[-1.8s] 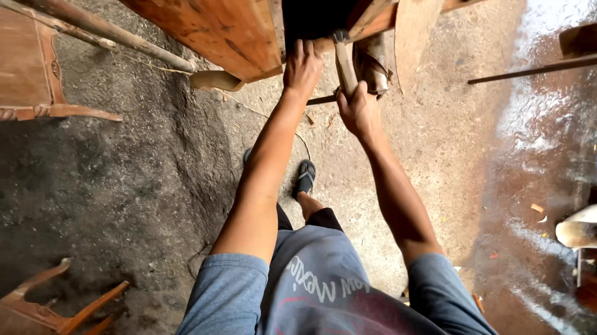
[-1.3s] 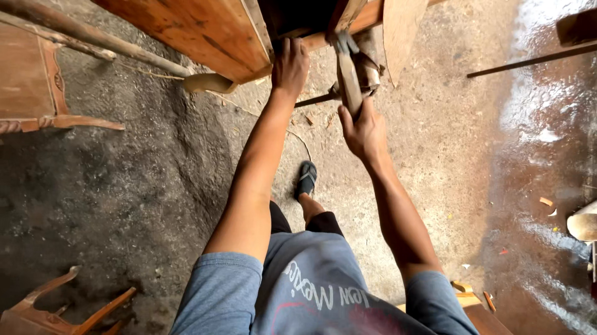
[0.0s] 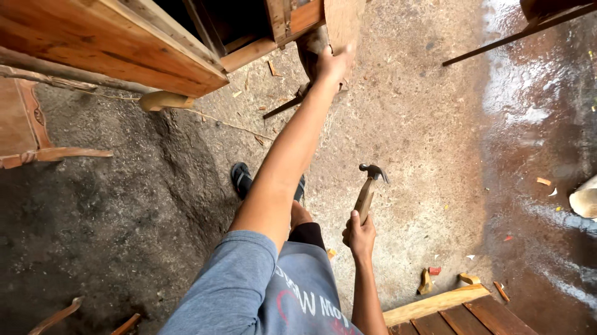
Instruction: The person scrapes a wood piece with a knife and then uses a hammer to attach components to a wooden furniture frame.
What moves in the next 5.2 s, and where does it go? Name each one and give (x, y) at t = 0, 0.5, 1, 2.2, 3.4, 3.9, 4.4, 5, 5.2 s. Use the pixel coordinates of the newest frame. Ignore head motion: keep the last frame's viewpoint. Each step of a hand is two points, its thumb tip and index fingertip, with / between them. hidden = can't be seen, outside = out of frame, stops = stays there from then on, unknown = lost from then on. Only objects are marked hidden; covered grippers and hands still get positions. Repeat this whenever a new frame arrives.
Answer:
claw hammer with wooden handle: (365, 198) (371, 196) (325, 196) (308, 139) (294, 88) (298, 99) (298, 104) (302, 86) (302, 82)
thin curved plywood piece: (342, 19) (302, 112) (261, 158) (247, 117) (242, 110) (237, 108) (238, 109) stops
left hand: (352, 45)/(341, 47) (260, 175)/(264, 176) (209, 193)/(212, 187) (239, 156)/(238, 159) (234, 133)/(233, 134) stops
right hand: (355, 211)/(354, 219) (358, 206)/(357, 210) (310, 205)/(307, 209) (298, 154)/(302, 148) (276, 108)/(283, 100) (275, 108)/(284, 103) (273, 105)/(282, 97) (277, 93)/(286, 86) (279, 94)/(288, 87)

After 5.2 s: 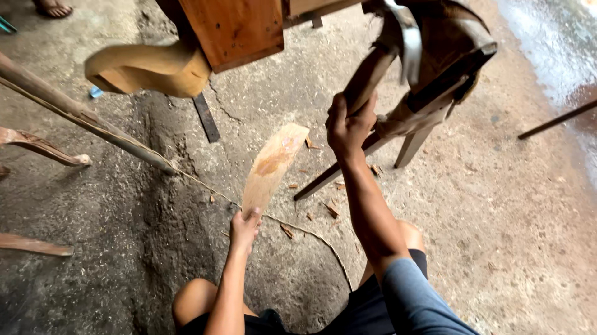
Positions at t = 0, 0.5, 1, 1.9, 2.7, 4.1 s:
claw hammer with wooden handle: (373, 67) (370, 59) (384, 59) (337, 63) (531, 110) outside
thin curved plywood piece: (272, 166) (275, 173) (279, 175) (269, 160) outside outside
left hand: (258, 209)/(257, 214) (258, 214)/(257, 219) (262, 216)/(260, 219) (251, 212)/(254, 217) (324, 83)/(332, 95) outside
right hand: (336, 94)/(349, 87) (350, 81)/(364, 71) (354, 87)/(366, 75) (325, 89)/(336, 81) (484, 128)/(473, 133) outside

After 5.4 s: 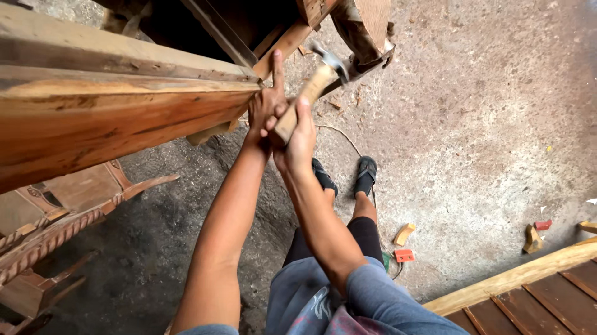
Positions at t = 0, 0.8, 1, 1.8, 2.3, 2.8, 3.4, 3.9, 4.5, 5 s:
claw hammer with wooden handle: (309, 95) (302, 89) (317, 104) (342, 130) (311, 137) (304, 132) (299, 127) (350, 162) (334, 71) (338, 59)
left hand: (298, 90)/(270, 55) (285, 91)/(273, 59) (282, 97)/(272, 60) (269, 80)/(264, 59) unknown
right hand: (301, 95)/(286, 98) (296, 96)/(284, 99) (312, 108)/(295, 106) (334, 158)/(341, 146) (296, 153)/(295, 146) (291, 140)/(288, 134) (290, 139)/(289, 135) (336, 179)/(347, 162) (347, 109)/(357, 87) (345, 96)/(357, 88)

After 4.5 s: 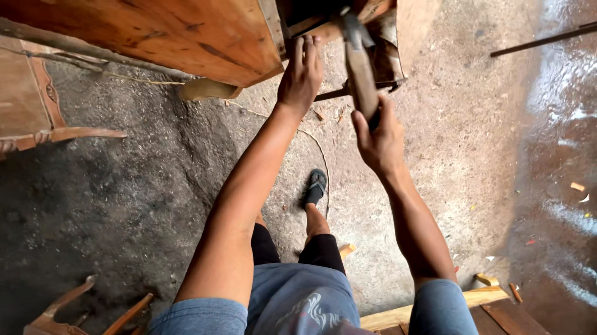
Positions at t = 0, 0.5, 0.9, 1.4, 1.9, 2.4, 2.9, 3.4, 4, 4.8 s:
claw hammer with wooden handle: (360, 70) (370, 59) (380, 71) (357, 65) (365, 130) (362, 169) (340, 84) (341, 58) (348, 66) (362, 58)
left hand: (307, 61)/(314, 39) (313, 56)/(315, 40) (308, 59)/(309, 40) (309, 56)/(306, 42) (305, 60)/(303, 45) (306, 90)/(308, 67) (290, 139)/(288, 127) (294, 129)/(291, 116) (307, 58)/(296, 54) (297, 43)/(292, 40)
right hand: (357, 114)/(375, 96) (362, 100)/(375, 97) (363, 114)/(375, 104) (346, 94)/(361, 98) (352, 156)/(353, 158) (349, 195)/(351, 193) (331, 127)/(349, 111) (331, 97)/(347, 88) (339, 106)/(358, 100) (347, 94)/(374, 75)

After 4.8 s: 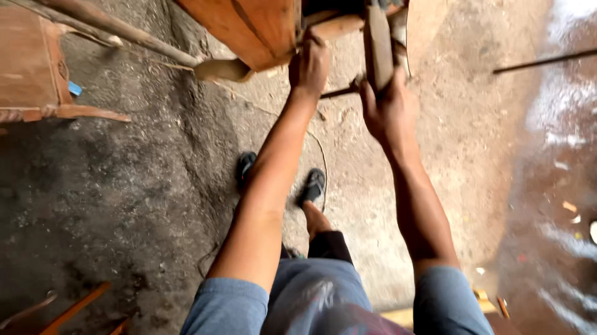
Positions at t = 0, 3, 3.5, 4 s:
claw hammer with wooden handle: (379, 47) (321, 141) stops
right hand: (363, 80)/(388, 64) (317, 161)/(318, 152) stops

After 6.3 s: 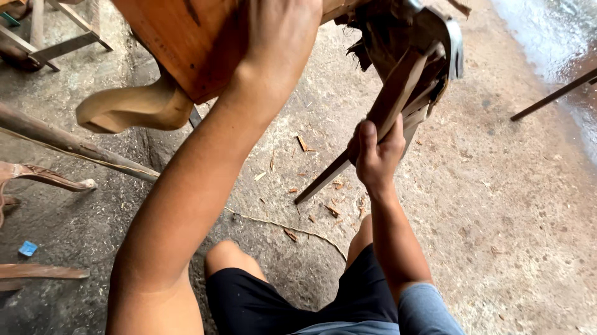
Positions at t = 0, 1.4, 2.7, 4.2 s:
claw hammer with wooden handle: (396, 88) (406, 75) (368, 54) (342, 19)
right hand: (367, 125)/(370, 116) (389, 132)/(416, 157) (379, 42)/(337, 62) (337, 37)/(370, 35)

